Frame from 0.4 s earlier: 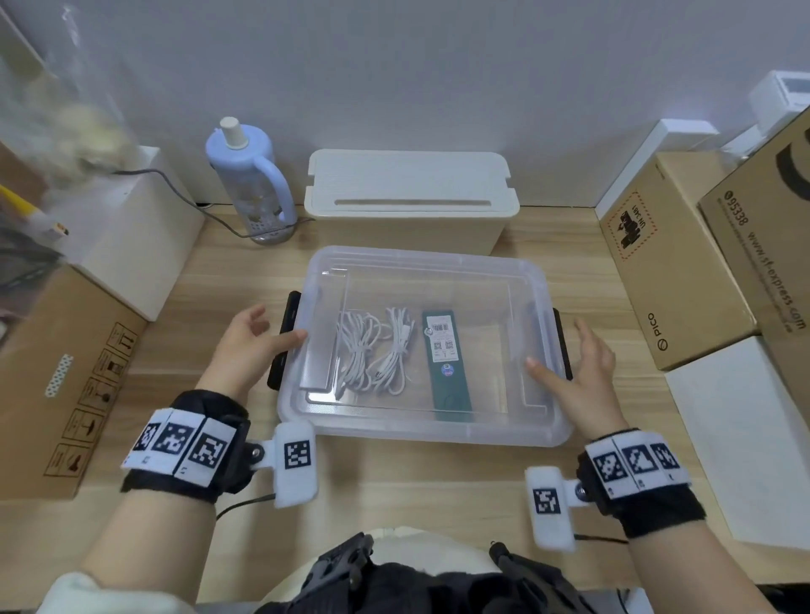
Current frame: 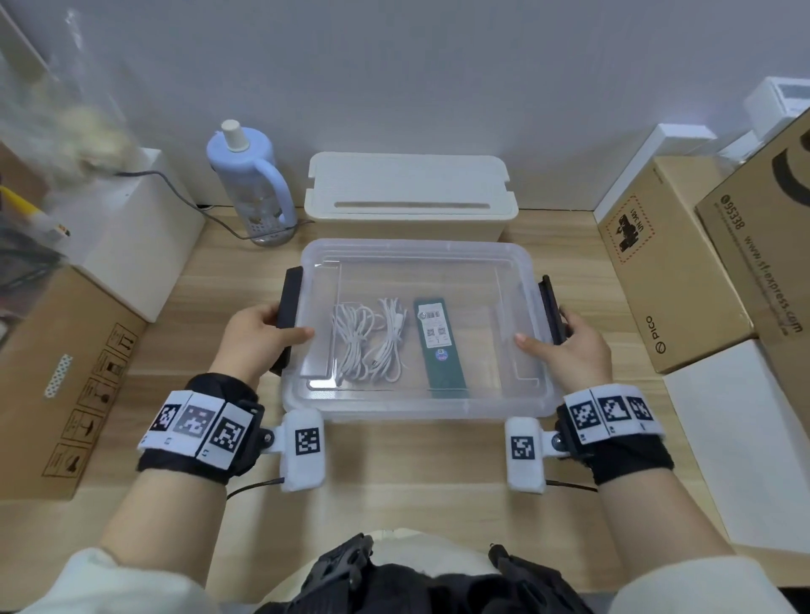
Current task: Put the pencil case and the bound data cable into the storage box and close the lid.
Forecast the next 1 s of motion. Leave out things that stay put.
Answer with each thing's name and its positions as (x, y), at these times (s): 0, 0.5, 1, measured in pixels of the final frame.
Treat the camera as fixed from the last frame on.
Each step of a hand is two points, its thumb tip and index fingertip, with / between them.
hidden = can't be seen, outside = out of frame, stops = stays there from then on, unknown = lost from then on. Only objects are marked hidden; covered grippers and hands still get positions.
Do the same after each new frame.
right hand: (515, 335)/(548, 306) (514, 329)/(555, 290) (512, 327)/(547, 281)

